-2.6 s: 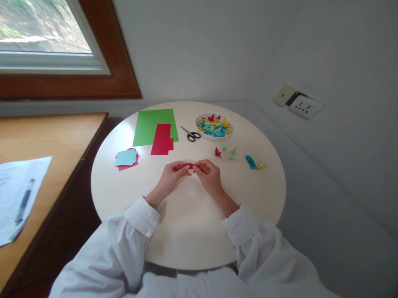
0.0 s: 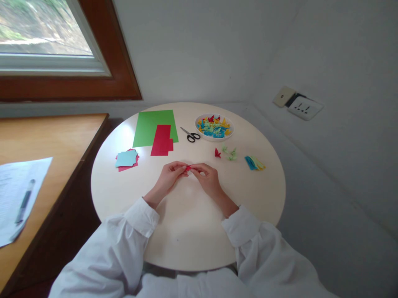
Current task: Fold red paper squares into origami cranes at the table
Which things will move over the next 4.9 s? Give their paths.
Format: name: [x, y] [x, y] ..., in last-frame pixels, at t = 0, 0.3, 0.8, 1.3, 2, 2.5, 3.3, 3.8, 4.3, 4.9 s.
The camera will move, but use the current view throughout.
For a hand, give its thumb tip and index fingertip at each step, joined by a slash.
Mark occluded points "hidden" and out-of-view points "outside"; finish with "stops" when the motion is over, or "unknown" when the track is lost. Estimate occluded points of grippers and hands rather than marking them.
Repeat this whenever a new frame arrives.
left hand: [188, 167]/[189, 167] [189, 168]/[190, 168] [190, 169]/[189, 168] [192, 170]/[190, 168] [191, 168]/[189, 169] [191, 168]/[189, 169] [190, 169]/[181, 163] [189, 172]/[191, 170] [191, 167]/[187, 165] [192, 167]/[191, 166]
right hand: [192, 170]/[189, 168] [190, 171]/[188, 169] [193, 168]/[191, 167] [193, 168]/[191, 168] [192, 168]/[191, 168] [192, 168]/[191, 169] [193, 168]/[197, 167] [192, 169]/[198, 165] [193, 167]/[199, 164] [191, 167]/[190, 166]

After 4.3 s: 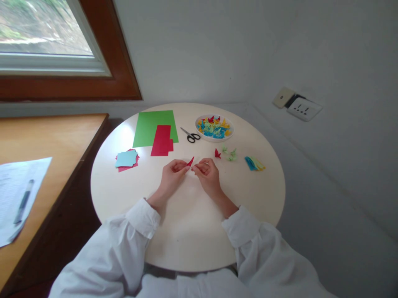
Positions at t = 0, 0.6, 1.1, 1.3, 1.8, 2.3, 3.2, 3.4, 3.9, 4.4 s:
right hand: [193, 167]/[199, 164] [192, 168]/[190, 167] [189, 170]/[187, 165] [191, 168]/[186, 165] [192, 166]/[186, 160] [193, 165]/[186, 160] [191, 165]/[185, 162] stops

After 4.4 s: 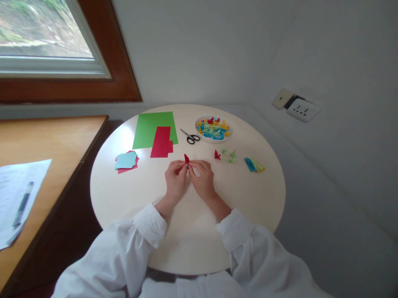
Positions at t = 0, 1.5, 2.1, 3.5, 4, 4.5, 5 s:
right hand: [191, 165]/[186, 165] [191, 168]/[191, 167] [191, 168]/[191, 167] [189, 168]/[191, 167] [190, 166]/[191, 164] [188, 168]/[191, 167] [184, 170]/[186, 176]

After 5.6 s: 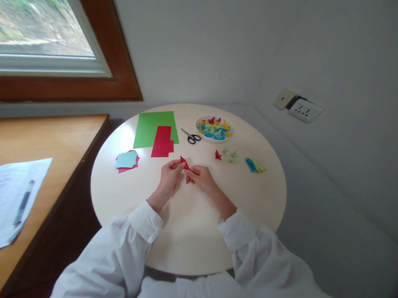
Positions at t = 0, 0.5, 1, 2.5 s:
left hand: [187, 165]/[185, 164] [186, 164]/[185, 164] [189, 165]/[186, 163] [191, 171]/[192, 169]
right hand: [184, 170]/[188, 178] [185, 173]/[185, 176] [188, 168]/[187, 168] [193, 169]/[193, 169]

